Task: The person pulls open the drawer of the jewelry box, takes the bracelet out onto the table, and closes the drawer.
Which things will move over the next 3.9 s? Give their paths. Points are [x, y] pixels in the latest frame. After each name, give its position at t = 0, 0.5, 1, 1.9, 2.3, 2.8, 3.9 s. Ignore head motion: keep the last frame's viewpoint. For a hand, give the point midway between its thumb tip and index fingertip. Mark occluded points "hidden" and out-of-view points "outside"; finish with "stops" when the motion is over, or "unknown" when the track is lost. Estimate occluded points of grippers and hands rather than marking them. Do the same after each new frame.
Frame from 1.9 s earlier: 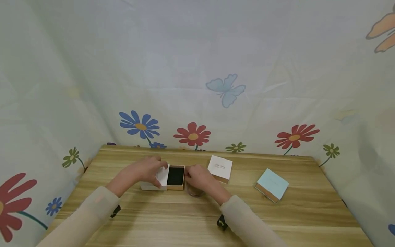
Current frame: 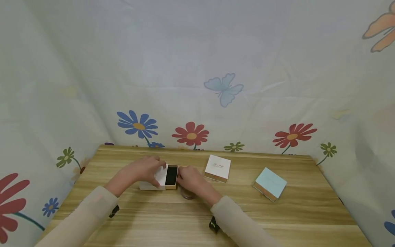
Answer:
right hand: [176, 176] [175, 176] [174, 175] [168, 175] [165, 175] [167, 175] [197, 183]

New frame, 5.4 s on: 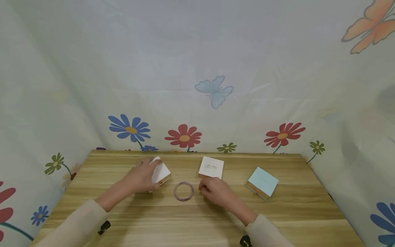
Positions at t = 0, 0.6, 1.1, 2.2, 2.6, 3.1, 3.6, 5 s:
white jewelry box with drawer: [155, 174] [155, 182] [155, 186] stops
left hand: [158, 172] [156, 182] [158, 186] [159, 181] [165, 168] [176, 172] [189, 167] [213, 167]
right hand: [197, 187] [198, 186] [199, 186] [200, 188] [204, 187] stops

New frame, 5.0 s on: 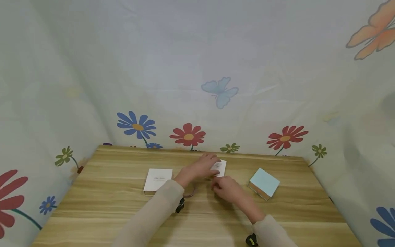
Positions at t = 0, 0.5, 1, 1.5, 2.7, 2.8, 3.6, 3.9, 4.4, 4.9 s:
white jewelry box with drawer: [214, 169] [212, 170] [209, 172] [208, 175] [209, 173] [209, 172] [204, 171] stops
left hand: [216, 166] [215, 167] [209, 168] [205, 169] [205, 178] [204, 178] [202, 175] stops
right hand: [209, 185] [207, 187] [210, 186] [215, 185] [217, 186] [216, 186] [213, 179] [214, 173] [210, 169] [210, 168]

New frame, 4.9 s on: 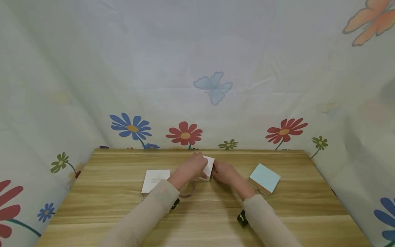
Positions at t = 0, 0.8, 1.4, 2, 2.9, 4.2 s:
right hand: [209, 167] [208, 164] [208, 166] [208, 166] [211, 170] [224, 176]

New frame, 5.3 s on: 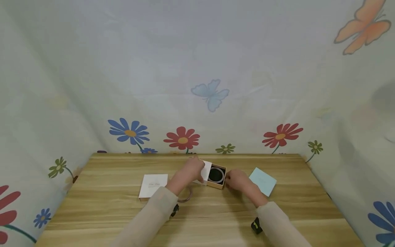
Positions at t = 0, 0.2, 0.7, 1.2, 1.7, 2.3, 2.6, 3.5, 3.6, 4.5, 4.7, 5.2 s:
right hand: [222, 181] [222, 181] [224, 180] [226, 179] [222, 171] [211, 169] [208, 170] [206, 174] stops

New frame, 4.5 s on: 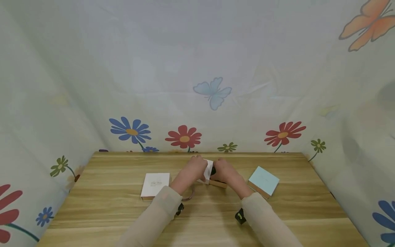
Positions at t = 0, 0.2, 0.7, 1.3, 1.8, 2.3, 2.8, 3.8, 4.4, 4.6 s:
pale translucent bangle bracelet: [217, 171] [216, 171] [215, 171] [216, 172] [216, 179] [215, 191] [212, 196] stops
right hand: [208, 173] [208, 173] [210, 174] [210, 175] [210, 181] [206, 192] [201, 197] stops

